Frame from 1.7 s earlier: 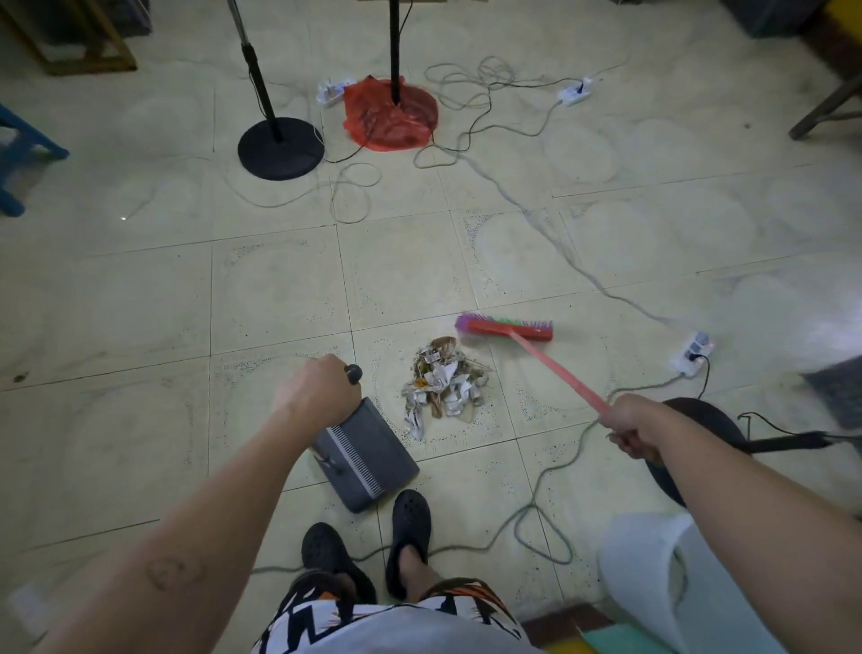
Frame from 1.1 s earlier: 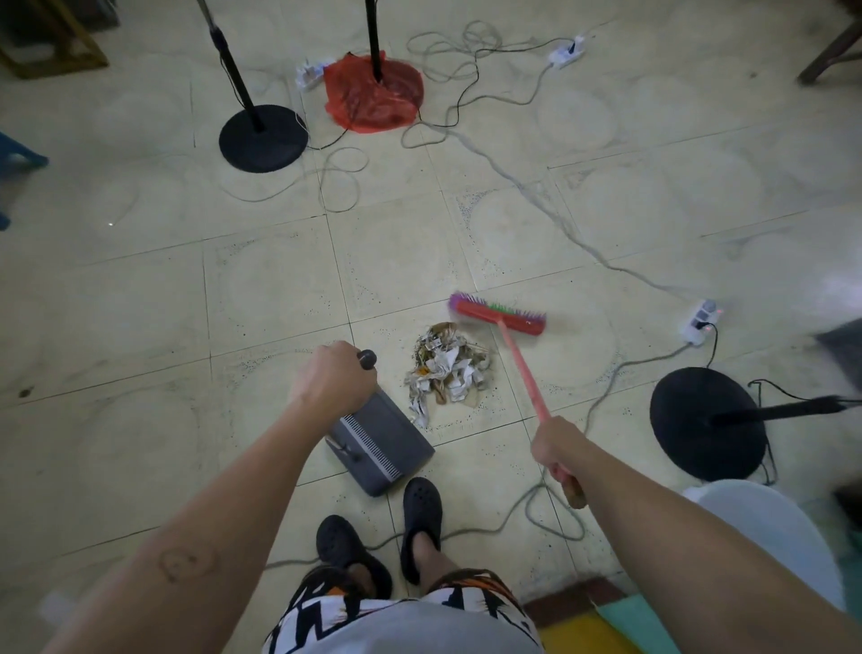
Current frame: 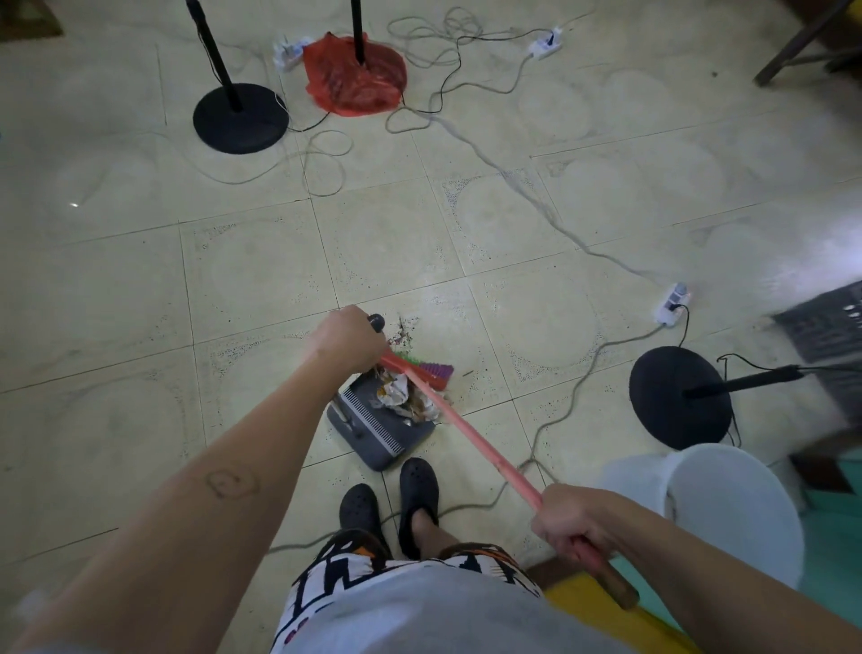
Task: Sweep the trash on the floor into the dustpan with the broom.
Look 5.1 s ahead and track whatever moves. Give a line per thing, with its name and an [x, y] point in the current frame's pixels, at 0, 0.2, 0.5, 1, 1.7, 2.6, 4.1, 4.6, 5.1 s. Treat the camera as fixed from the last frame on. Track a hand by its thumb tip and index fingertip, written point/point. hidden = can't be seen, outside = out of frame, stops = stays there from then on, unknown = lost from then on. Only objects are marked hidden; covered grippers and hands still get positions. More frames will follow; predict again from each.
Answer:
pink-handled broom with red head: [465, 427] [443, 459] [434, 447] [448, 365] [390, 381] [298, 460] [308, 489] [296, 488] [283, 431]
gray long-handled dustpan: [380, 419] [368, 427] [357, 432] [321, 428] [241, 441] [231, 468] [229, 499] [221, 507] [172, 533]
pile of paper scraps and debris: [407, 395] [389, 417] [374, 428] [348, 415] [287, 432] [288, 448] [281, 463] [273, 471] [245, 475]
left hand: [366, 335]/[359, 346] [367, 335]/[358, 348] [352, 339]/[343, 355] [289, 345]/[275, 361] [196, 364]/[186, 393] [207, 378]/[201, 393] [215, 399]/[201, 413] [197, 410]/[186, 427] [86, 440]/[86, 474]
right hand: [568, 550]/[550, 540] [548, 580]/[535, 569] [549, 577]/[541, 569] [523, 454]/[519, 451] [435, 464]/[435, 465] [399, 552]/[402, 534] [371, 566]/[364, 571] [376, 559]/[376, 543] [372, 483]/[373, 474]

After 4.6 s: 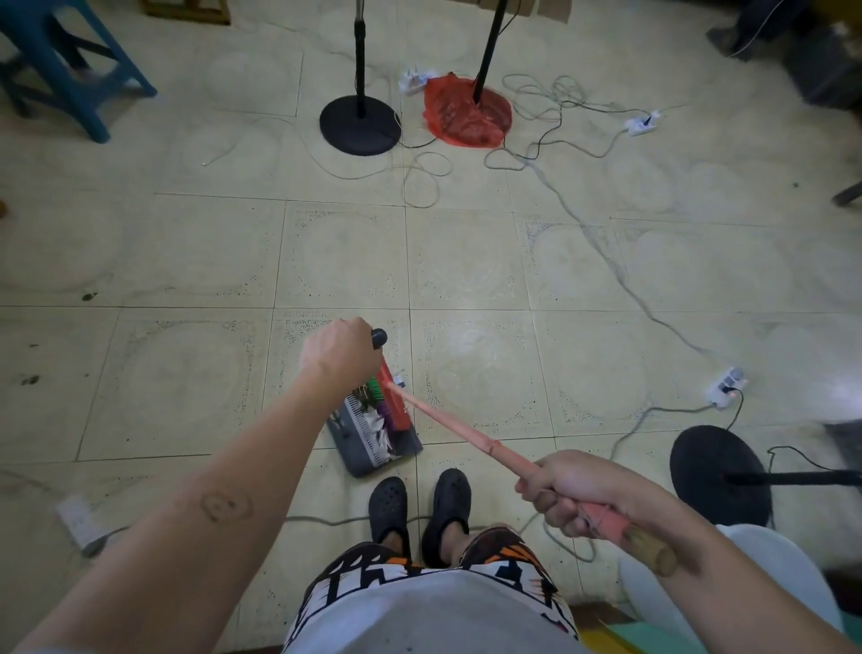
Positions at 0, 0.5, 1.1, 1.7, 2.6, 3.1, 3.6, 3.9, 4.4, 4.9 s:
pink-handled broom with red head: [455, 425] [447, 376] [353, 347] [383, 382] [556, 383] [450, 367] [383, 403] [420, 394] [544, 367] [597, 359]
gray long-handled dustpan: [369, 430] [339, 437] [263, 451] [243, 483] [403, 468] [393, 492] [299, 548] [295, 540] [365, 504] [442, 466]
pile of paper scraps and debris: [373, 426] [347, 424] [269, 439] [249, 469] [409, 454] [398, 477] [302, 531] [299, 524] [371, 491] [447, 454]
left hand: [369, 343]/[356, 354] [295, 338]/[288, 366] [198, 377]/[192, 415] [130, 386]/[117, 428] [288, 353]/[274, 391] [228, 390]/[207, 412] [125, 481]/[104, 523] [110, 473]/[93, 521] [234, 406]/[218, 444] [352, 352]/[341, 388]
right hand: [526, 500]/[522, 489] [522, 437]/[521, 432] [400, 377]/[399, 375] [470, 407]/[462, 403] [662, 399]/[660, 399] [538, 376]/[542, 378] [482, 393]/[477, 393] [520, 379]/[518, 380] [659, 346]/[655, 346] [724, 347]/[725, 354]

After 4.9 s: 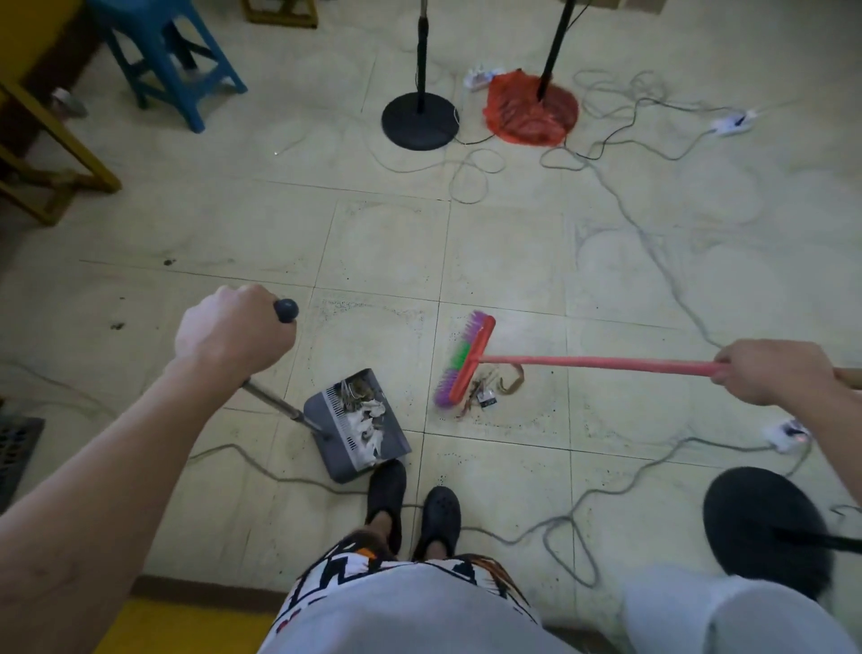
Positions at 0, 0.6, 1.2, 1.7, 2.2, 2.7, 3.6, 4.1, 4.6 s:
pink-handled broom with red head: [576, 361] [564, 354] [470, 336] [490, 369] [502, 360] [497, 380] [556, 376] [551, 378] [508, 380]
gray long-handled dustpan: [354, 426] [372, 361] [357, 331] [358, 340] [359, 343] [358, 341] [362, 346] [376, 344] [367, 335]
pile of paper scraps and debris: [362, 417] [383, 355] [365, 328] [364, 341] [367, 342] [367, 340] [372, 344] [386, 340] [375, 333]
left hand: [283, 308]/[265, 338] [349, 275]/[332, 293] [367, 265]/[349, 278] [375, 266]/[364, 273] [376, 267]/[365, 274] [381, 268]/[366, 274] [387, 279]/[372, 286] [400, 283]/[372, 290] [406, 284]/[371, 290]
right hand: [715, 364]/[717, 373] [652, 425]/[657, 443] [545, 396]/[548, 403] [571, 450]/[579, 454] [611, 448]/[608, 452] [621, 475]/[619, 447] [645, 484]/[662, 503] [573, 447]/[569, 456] [503, 461]/[516, 462]

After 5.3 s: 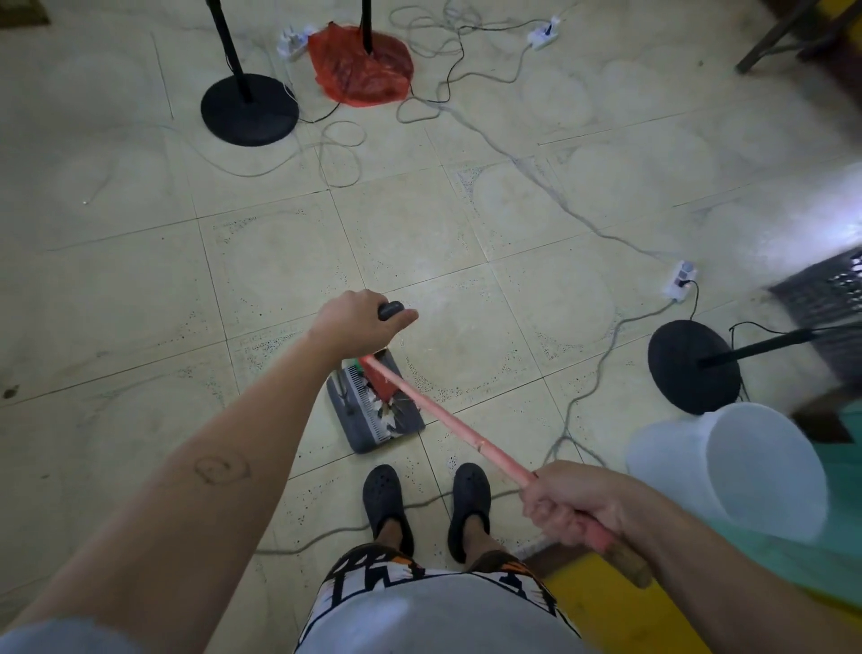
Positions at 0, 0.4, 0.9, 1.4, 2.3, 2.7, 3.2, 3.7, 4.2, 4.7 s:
pink-handled broom with red head: [438, 411] [461, 417] [496, 391] [465, 420] [529, 383] [533, 399] [400, 431] [472, 411] [437, 375] [300, 396]
gray long-handled dustpan: [373, 403] [372, 409] [368, 412] [341, 412] [337, 422] [340, 415] [323, 419] [317, 427] [265, 458] [165, 534]
pile of paper scraps and debris: [384, 407] [383, 409] [377, 406] [349, 406] [347, 415] [350, 412] [329, 414] [327, 422] [274, 450] [172, 520]
left hand: [415, 309]/[375, 331] [411, 314]/[373, 335] [379, 310]/[337, 338] [363, 315]/[323, 343] [338, 328]/[299, 359] [346, 330]/[305, 358] [349, 321]/[307, 348] [314, 332]/[274, 363] [207, 343]/[168, 388] [16, 435]/outside
right hand: [530, 517]/[528, 501] [556, 530]/[559, 513] [581, 490]/[586, 485] [508, 516]/[503, 507] [581, 464]/[582, 463] [547, 469]/[546, 458] [445, 498]/[450, 481] [532, 487]/[543, 477] [489, 436]/[490, 439] [354, 433]/[367, 441]

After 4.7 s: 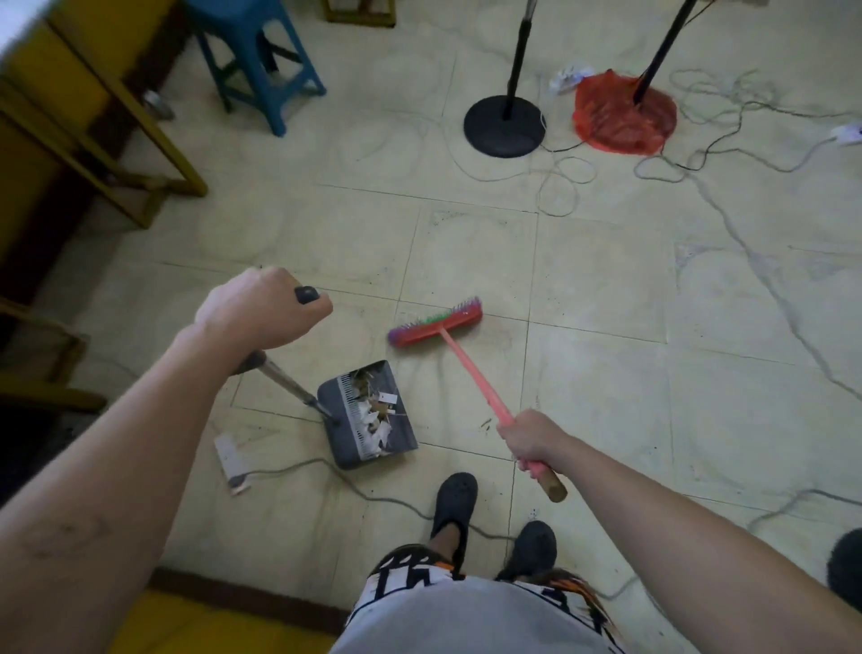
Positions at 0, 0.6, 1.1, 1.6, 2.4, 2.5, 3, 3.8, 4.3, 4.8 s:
pink-handled broom with red head: [474, 372] [530, 432] [685, 476] outside outside outside [821, 552] [861, 569] [820, 573] [832, 583]
gray long-handled dustpan: [365, 415] [411, 474] [568, 506] [700, 517] [732, 489] [732, 491] [708, 484] [687, 486] [667, 495] [660, 497]
pile of paper scraps and debris: [373, 409] [419, 465] [577, 501] [709, 514] [742, 490] [741, 494] [719, 483] [697, 486] [678, 495] [673, 497]
left hand: [326, 296]/[286, 323] [332, 304]/[288, 337] [505, 327]/[456, 345] [678, 372]/[629, 397] [770, 425]/[713, 420] [771, 426]/[716, 417] [776, 410]/[733, 408] [775, 398]/[722, 400] [739, 404]/[690, 411] [721, 390]/[672, 398]
right hand: [504, 428]/[509, 441] [621, 485]/[633, 509] [848, 526]/outside outside outside outside outside outside outside outside

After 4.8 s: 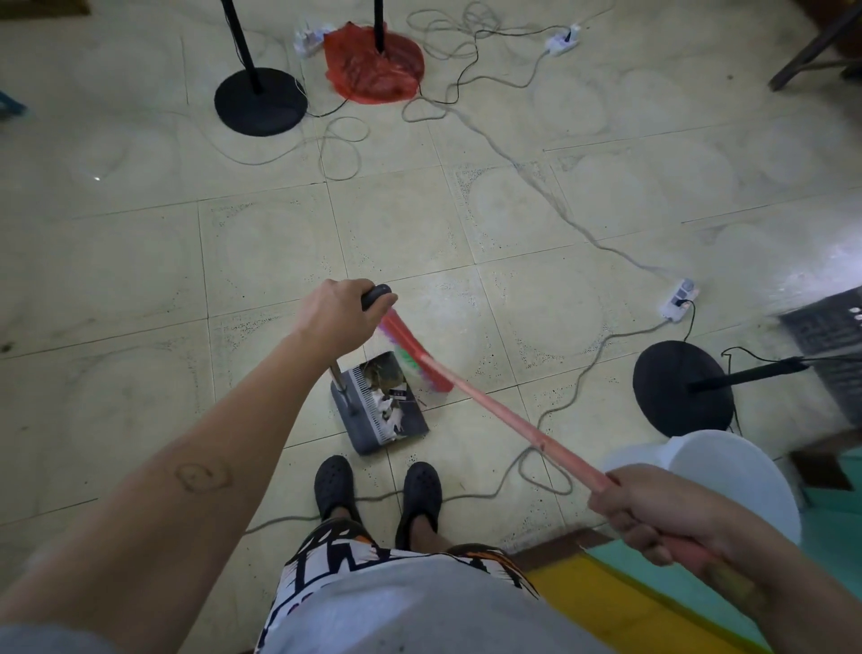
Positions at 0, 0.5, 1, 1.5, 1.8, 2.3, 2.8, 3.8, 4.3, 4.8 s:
pink-handled broom with red head: [498, 410] [477, 406] [448, 409] [421, 425] [384, 424] [399, 391] [366, 431] [380, 383] [358, 378] [367, 368]
gray long-handled dustpan: [377, 403] [351, 398] [329, 390] [299, 397] [287, 395] [258, 395] [226, 399] [169, 410] [136, 407] [201, 384]
pile of paper scraps and debris: [388, 398] [359, 394] [339, 382] [311, 388] [293, 392] [270, 386] [235, 396] [184, 405] [149, 401] [213, 377]
left hand: [391, 289]/[363, 312] [385, 304]/[359, 325] [346, 295]/[322, 320] [340, 301]/[321, 314] [316, 300]/[300, 318] [277, 293]/[268, 306] [251, 300]/[233, 320] [115, 274]/[67, 305] [63, 243]/[26, 278] [177, 252]/[151, 257]
right hand: [591, 510]/[598, 507] [525, 502]/[526, 502] [527, 517]/[534, 515] [467, 526]/[466, 525] [454, 545]/[465, 544] [449, 511]/[456, 509] [420, 519]/[422, 510] [427, 471]/[437, 474] [409, 443]/[412, 444] [408, 409]/[401, 410]

